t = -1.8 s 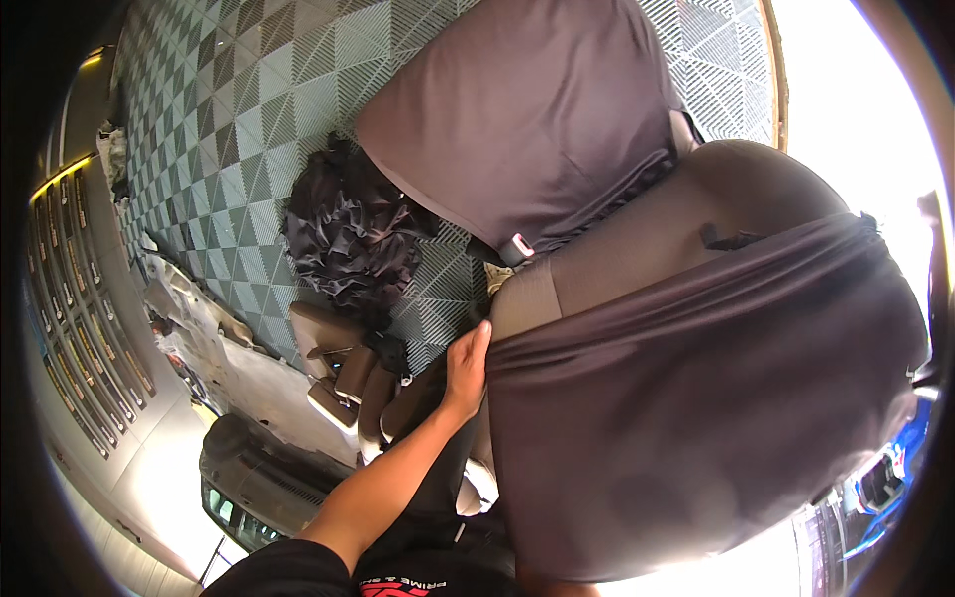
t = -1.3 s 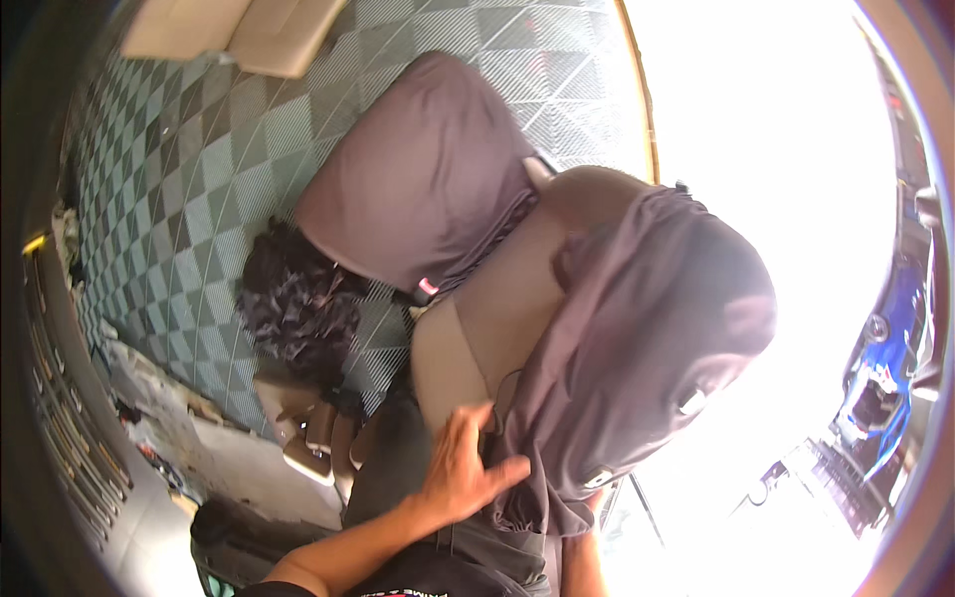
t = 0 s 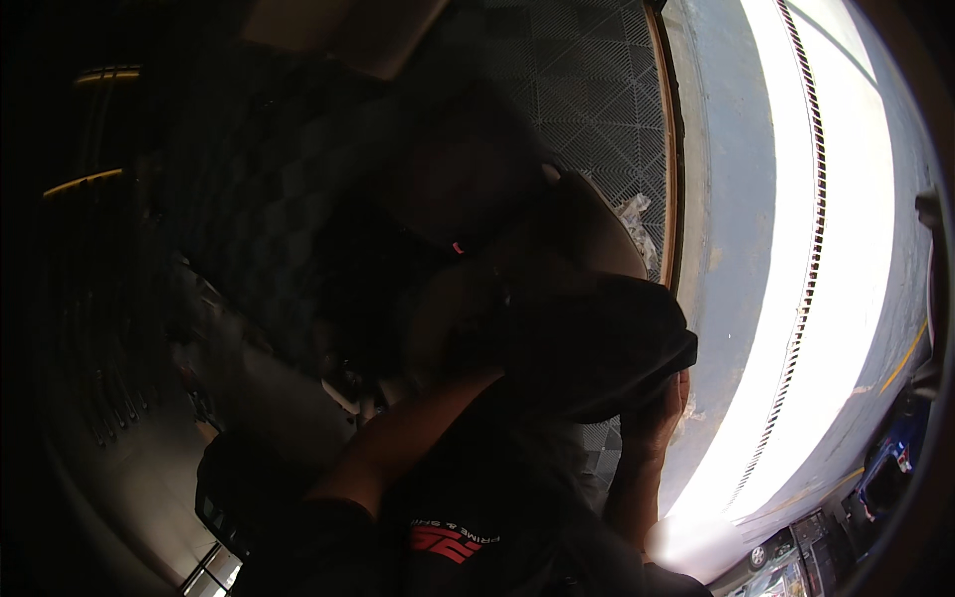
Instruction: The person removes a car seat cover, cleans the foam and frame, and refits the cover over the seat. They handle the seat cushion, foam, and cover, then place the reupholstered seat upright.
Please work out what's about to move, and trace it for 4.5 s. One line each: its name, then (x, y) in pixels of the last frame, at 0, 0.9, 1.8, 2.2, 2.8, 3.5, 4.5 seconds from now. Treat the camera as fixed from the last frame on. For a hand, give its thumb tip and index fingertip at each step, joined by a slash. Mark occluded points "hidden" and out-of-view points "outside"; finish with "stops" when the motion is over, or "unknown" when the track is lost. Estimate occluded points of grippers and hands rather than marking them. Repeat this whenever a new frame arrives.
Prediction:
black fabric backrest cover: (597, 346) (493, 367) (318, 388) hidden hidden hidden hidden
black fabric seat cushion cover: (455, 172) (455, 172) (455, 172) (455, 172) (455, 172) (462, 170) (476, 155)
left hand: (580, 345)/(580, 320) (490, 445)/(496, 402) (273, 372)/(268, 343) (230, 300)/(221, 302) (421, 236)/(423, 250) (390, 236)/(386, 246) (500, 156)/(487, 149)
right hand: (671, 364)/(662, 342) (554, 371)/(563, 345) (579, 321)/(591, 295) (590, 289)/(611, 268) (617, 308)/(641, 292) (618, 310)/(640, 292) (604, 326)/(620, 307)

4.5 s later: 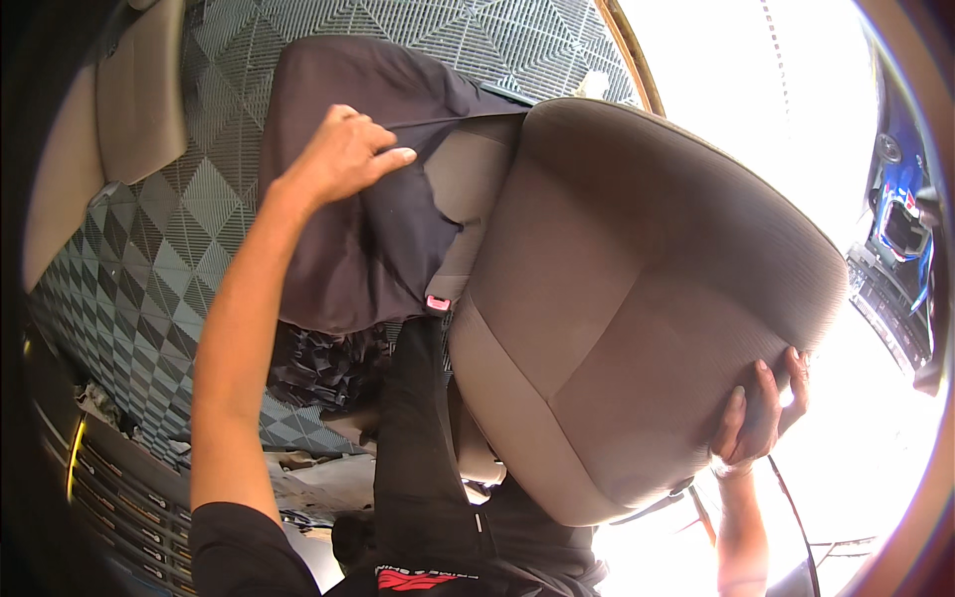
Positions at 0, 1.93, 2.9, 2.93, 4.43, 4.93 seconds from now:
black fabric seat cushion cover: (358, 187) (370, 137) (446, 62) (453, 60) (415, 67) (439, 47)
left hand: (397, 155)/(367, 157) (491, 119)/(493, 112) (474, 130)/(470, 121) (476, 129)/(473, 121) (494, 102)/(478, 96) (465, 93)/(459, 94)
right hand: (746, 394)/(763, 363) (721, 450)/(731, 434) (523, 107)/(523, 122) (532, 110)/(531, 125) (531, 111)/(529, 116) (566, 113)/(563, 116)

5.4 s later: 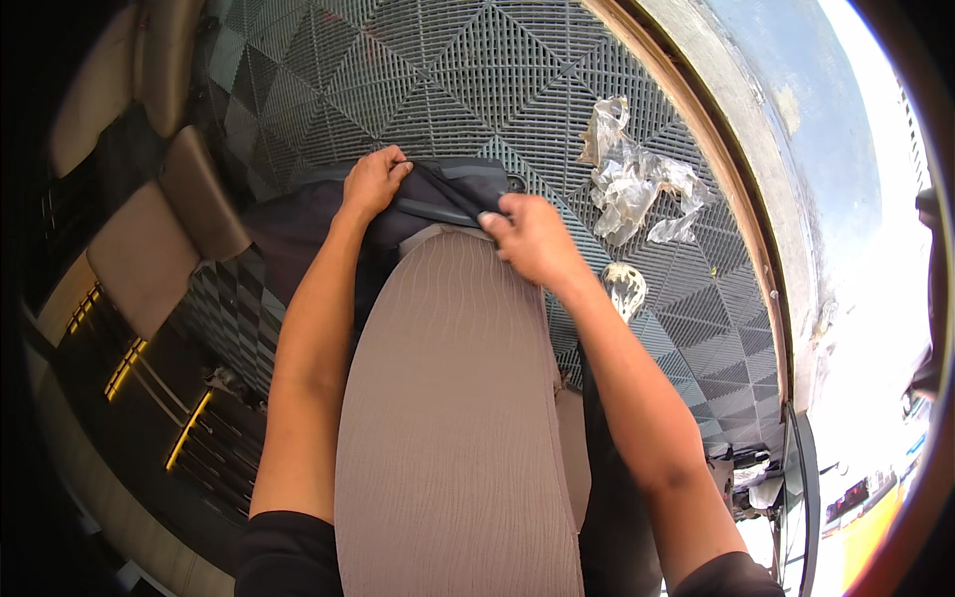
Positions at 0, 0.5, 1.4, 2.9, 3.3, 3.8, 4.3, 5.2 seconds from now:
black fabric seat cushion cover: (321, 224) (321, 228) (324, 280) (361, 289) (374, 270) (366, 295) (368, 291) (383, 272)
left hand: (404, 172)/(401, 166) (410, 222)/(411, 207) (352, 263)/(302, 250) (426, 369)/(433, 371) (478, 366)/(499, 355) (479, 386)/(487, 377) (485, 373)/(494, 383) (498, 373)/(505, 385)
right hand: (485, 216)/(499, 223) (396, 222)/(395, 218) (631, 262)/(631, 254) (452, 369)/(476, 340) (457, 353)/(478, 358) (448, 366)/(455, 354) (449, 347)/(455, 351) (461, 340)/(463, 333)

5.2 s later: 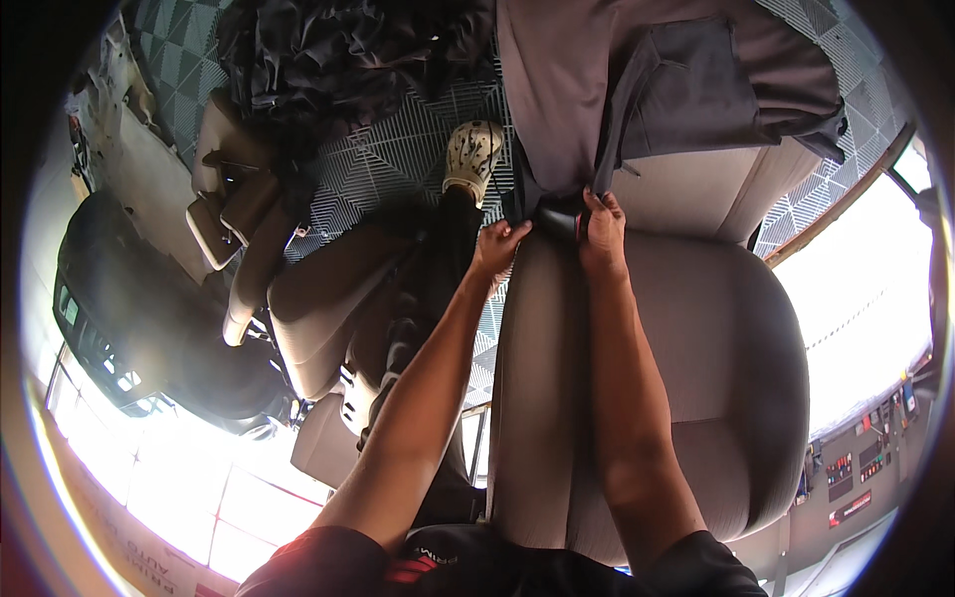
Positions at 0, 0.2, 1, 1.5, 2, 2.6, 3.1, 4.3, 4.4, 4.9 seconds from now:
black fabric seat cushion cover: (657, 90) (651, 85) outside outside outside outside hidden hidden hidden hidden
right hand: (582, 189)/(581, 183) (592, 192)/(589, 191) (766, 79)/(719, 63) unknown

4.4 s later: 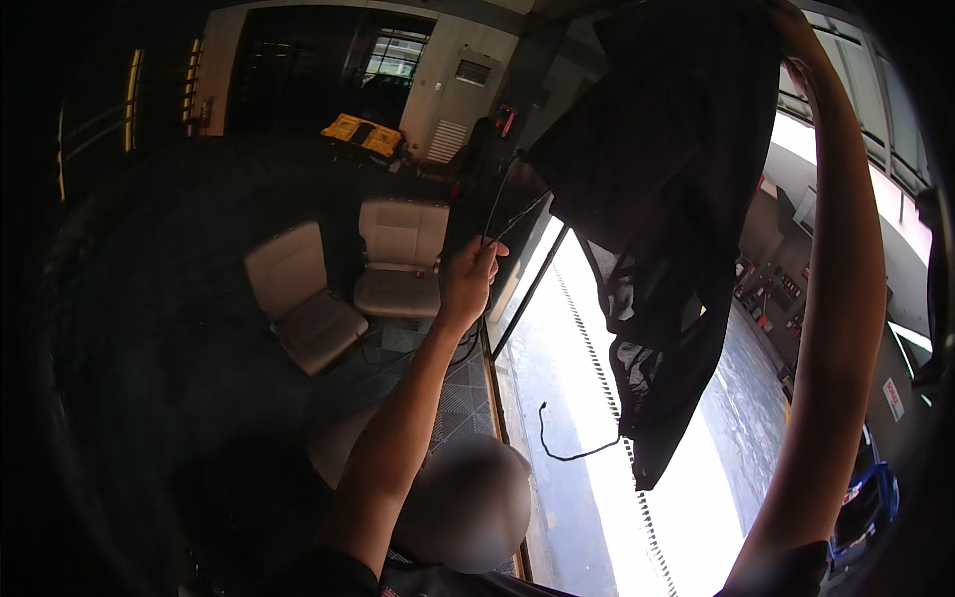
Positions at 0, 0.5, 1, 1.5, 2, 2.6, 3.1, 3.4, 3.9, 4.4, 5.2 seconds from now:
black fabric seat cushion cover: (664, 216) (747, 330) (547, 540) (515, 567) outside outside outside outside outside outside outside
left hand: (496, 246)/(509, 252) (612, 455)/(608, 480) (463, 378)/(468, 386) (491, 585)/(468, 580) outside outside outside outside outside outside outside
right hand: (758, 42)/(749, 26) (862, 219)/(867, 207) (637, 590)/(644, 594) outside/(551, 594) outside outside outside outside outside outside outside

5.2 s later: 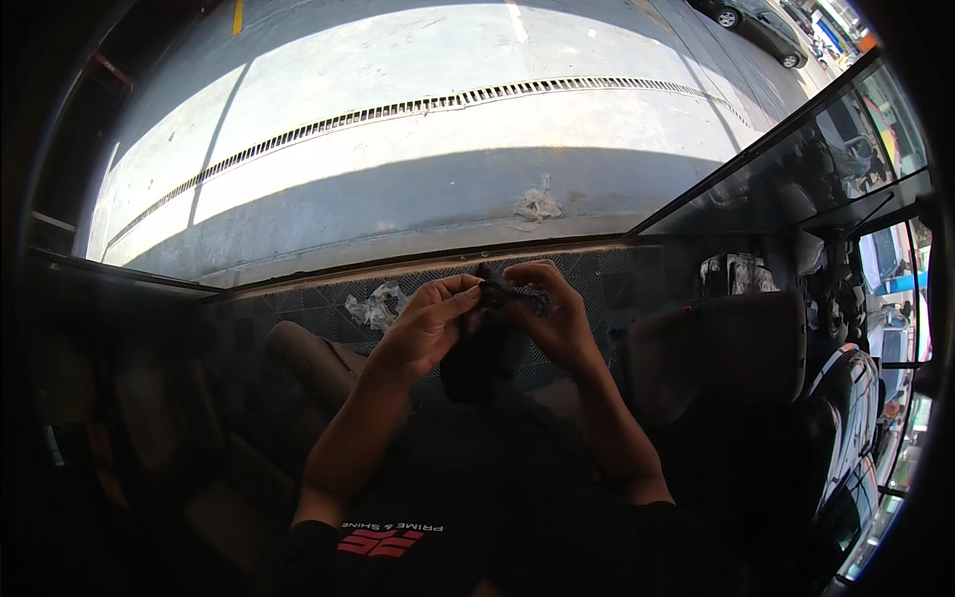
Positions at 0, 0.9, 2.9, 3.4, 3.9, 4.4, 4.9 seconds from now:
black fabric seat cushion cover: (486, 340) (328, 417) hidden hidden hidden hidden hidden
gray-brown car seat with red buckle: (313, 396) (313, 396) (313, 396) (313, 396) (325, 376) (378, 380) (370, 366)
left hand: (475, 288)/(488, 291) (376, 389)/(371, 369) (354, 367)/(363, 365) (390, 382)/(410, 390) (306, 467)/(305, 471) (300, 462)/(315, 460) (287, 444)/(300, 440)
right hand: (506, 307)/(511, 274) (387, 382)/(377, 373) (425, 265)/(443, 249) (448, 263)/(476, 242) (461, 255)/(491, 245) (464, 234)/(493, 223) (449, 235)/(466, 230)

